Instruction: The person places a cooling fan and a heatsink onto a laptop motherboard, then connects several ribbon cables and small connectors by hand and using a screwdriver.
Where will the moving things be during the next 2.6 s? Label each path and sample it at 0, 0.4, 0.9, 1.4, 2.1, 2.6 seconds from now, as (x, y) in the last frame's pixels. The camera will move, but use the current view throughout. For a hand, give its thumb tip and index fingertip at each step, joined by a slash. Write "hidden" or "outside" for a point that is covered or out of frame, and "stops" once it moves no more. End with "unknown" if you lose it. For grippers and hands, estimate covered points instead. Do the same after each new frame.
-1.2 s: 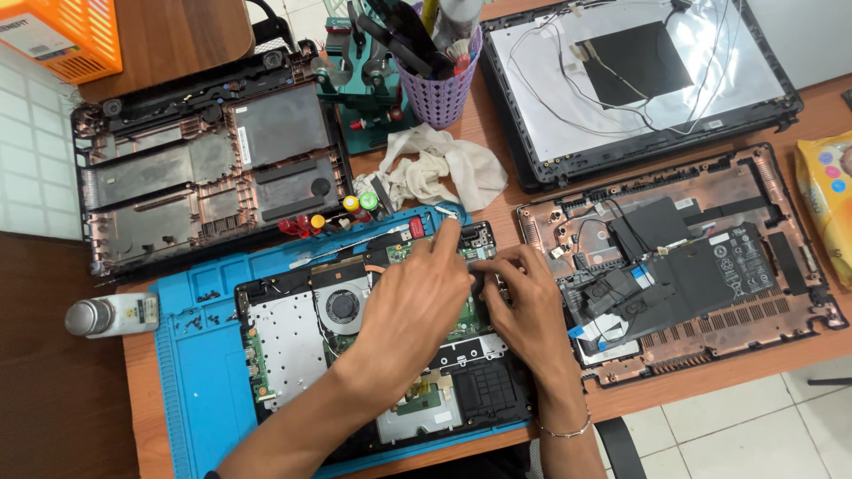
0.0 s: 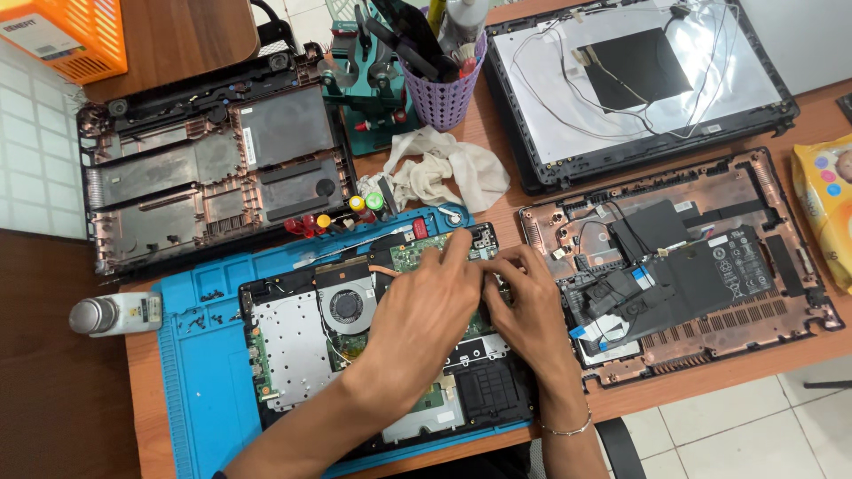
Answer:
small lime-green screwdriver: hidden hidden (422, 286) (242, 363) (162, 369) (160, 372)
left hand: (445, 292)/(449, 272) (434, 304)/(451, 273) (419, 294)/(408, 289) (226, 374)/(228, 362) (152, 383)/(154, 373) (147, 385)/(150, 376)
right hand: (488, 278)/(483, 263) (488, 278)/(484, 263) (482, 285)/(473, 268) (358, 330)/(349, 305) (227, 345)/(205, 309) (219, 341)/(202, 318)

